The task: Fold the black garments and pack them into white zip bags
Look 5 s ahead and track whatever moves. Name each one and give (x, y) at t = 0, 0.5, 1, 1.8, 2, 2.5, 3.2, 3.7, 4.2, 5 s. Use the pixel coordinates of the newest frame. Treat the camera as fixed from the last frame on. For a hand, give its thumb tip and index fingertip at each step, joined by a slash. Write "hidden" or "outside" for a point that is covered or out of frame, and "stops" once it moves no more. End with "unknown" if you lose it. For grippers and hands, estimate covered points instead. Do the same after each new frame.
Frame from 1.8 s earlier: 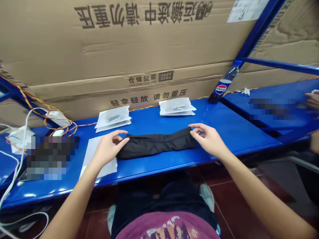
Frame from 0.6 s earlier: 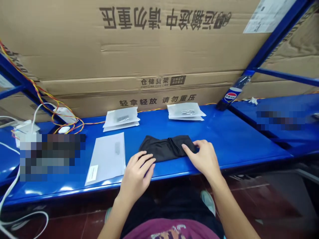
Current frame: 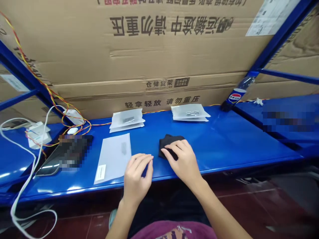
black garment: (170, 144) (175, 159) (236, 155) hidden hidden hidden hidden hidden hidden hidden
white zip bag: (114, 158) (120, 155) (169, 150) (161, 145) (156, 148) (172, 159) (160, 155) (157, 111) (155, 115) (158, 115)
white zip bag: (127, 119) (127, 119) (127, 119) (127, 119) (127, 119) (127, 119) (127, 119) (127, 119) (128, 117) (156, 154)
left hand: (149, 161)/(154, 158) (129, 162)/(134, 149) (160, 161)/(173, 151) (157, 160)/(177, 148) (151, 164)/(164, 151) (156, 179)/(164, 177) (142, 171)/(149, 171) (140, 163)/(142, 159) (131, 127)/(131, 127) (151, 125)/(150, 130)
right hand: (163, 150)/(163, 147) (176, 174)/(170, 151) (217, 160)/(227, 143) (160, 151)/(152, 148) (162, 156)/(150, 150) (183, 175)/(181, 170) (180, 158)/(171, 148) (167, 118)/(155, 110) (162, 121)/(154, 119) (151, 127)/(156, 131)

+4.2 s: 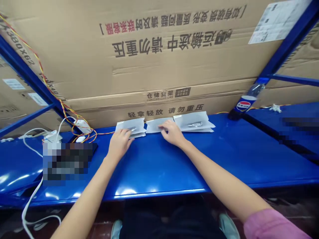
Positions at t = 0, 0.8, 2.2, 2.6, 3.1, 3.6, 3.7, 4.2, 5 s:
white zip bag: (131, 127) (158, 165) (148, 156) (150, 164) (149, 162) (132, 162) (133, 159) (115, 156) (115, 156)
black garment: hidden hidden hidden hidden hidden (167, 150) (169, 153) (176, 152) (171, 153)
left hand: (133, 138)/(133, 137) (153, 136)/(151, 140) (145, 127)/(146, 132) (148, 128)/(148, 132) (148, 129)/(146, 139) (142, 132)/(134, 138) (142, 132)/(135, 137) (169, 153)/(171, 147) (150, 157)/(149, 148)
right hand: (164, 132)/(156, 129) (152, 137)/(157, 142) (156, 143)/(155, 143) (150, 151)/(154, 151) (149, 145)/(152, 140) (172, 143)/(173, 137) (175, 149)/(177, 140) (182, 144)/(180, 140) (205, 145)/(208, 142)

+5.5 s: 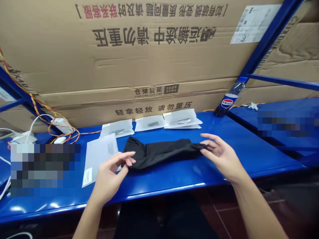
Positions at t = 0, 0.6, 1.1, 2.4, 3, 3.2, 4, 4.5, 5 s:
black garment: (162, 152) (164, 168) (161, 164) (166, 171) (165, 158) (165, 157) (165, 158) (161, 158) (153, 162)
left hand: (130, 165)/(137, 157) (150, 155)/(153, 154) (149, 135)/(147, 137) (131, 193)/(141, 186) (135, 155)/(137, 151) (138, 164)/(141, 162) (141, 171)/(144, 173) (139, 170)/(141, 172) (115, 151)/(107, 152)
right hand: (200, 149)/(199, 141) (191, 152)/(186, 148) (175, 131)/(178, 131) (211, 183)/(203, 183) (186, 148)/(190, 148) (191, 146)/(194, 148) (181, 150)/(187, 152) (166, 150)/(171, 149) (144, 174)/(149, 153)

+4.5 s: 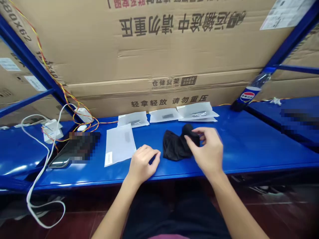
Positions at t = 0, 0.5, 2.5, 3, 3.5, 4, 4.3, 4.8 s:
white zip bag: (120, 145) (120, 142) (175, 143) (178, 151) (180, 152) (165, 154) (158, 149) (153, 129)
black garment: (179, 144) (172, 147) hidden hidden hidden hidden hidden hidden
left hand: (159, 153)/(161, 155) (133, 137)/(125, 138) (166, 159)/(185, 146) (171, 167)/(179, 166) (165, 175)/(174, 171) (147, 169)/(155, 168) (137, 158)/(142, 158) (138, 153)/(133, 144)
right hand: (185, 137)/(190, 136) (163, 157)/(167, 139) (170, 153)/(163, 148) (185, 159)/(175, 152) (183, 174)/(174, 173) (194, 155)/(187, 153) (187, 150)/(183, 150) (164, 127)/(153, 123)

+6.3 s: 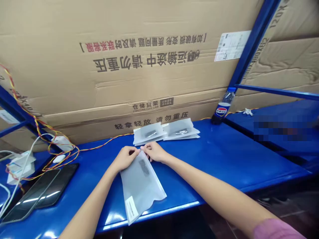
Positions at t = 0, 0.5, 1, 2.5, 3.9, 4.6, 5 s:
white zip bag: (141, 185) (121, 172) (130, 181) (96, 194) stops
black garment: hidden hidden hidden (157, 166) (164, 164) (170, 186) (165, 184)
left hand: (141, 149)/(137, 159) (123, 144)/(119, 152) (132, 146)/(129, 155) (143, 170)/(146, 169) (135, 161)/(137, 163) (155, 177)/(156, 179) (153, 147)/(149, 153)
right hand: (139, 148)/(143, 154) (135, 179)/(144, 180) (138, 161)/(137, 160) (155, 170)/(151, 160) (196, 150)/(197, 150) (195, 171)/(189, 170) (181, 139)/(183, 145)

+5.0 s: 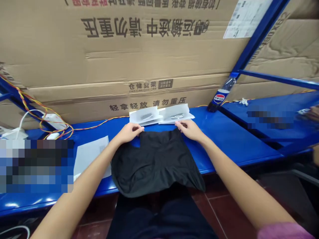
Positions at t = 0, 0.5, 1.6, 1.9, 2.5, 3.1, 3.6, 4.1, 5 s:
white zip bag: (90, 158) (90, 158) (90, 158) (90, 158) (90, 158) (90, 158) (90, 158) (84, 166) (151, 152)
black garment: (156, 161) (157, 160) (160, 152) (160, 151) (170, 147) (156, 151) (147, 146) (149, 152) (151, 178)
left hand: (147, 128)/(143, 134) (146, 133)/(144, 132) (133, 146)/(132, 147) (142, 153)/(145, 152) (144, 162)/(147, 161) (127, 164)/(131, 161) (120, 170)/(124, 166) (113, 148)/(105, 150) (147, 170)/(160, 153)
right hand: (174, 122)/(176, 128) (175, 127)/(176, 127) (194, 144)/(192, 140) (183, 143)/(186, 140) (193, 129)/(198, 123) (173, 146)/(181, 149) (144, 147)/(146, 143) (141, 166)/(144, 145) (165, 174)/(158, 161)

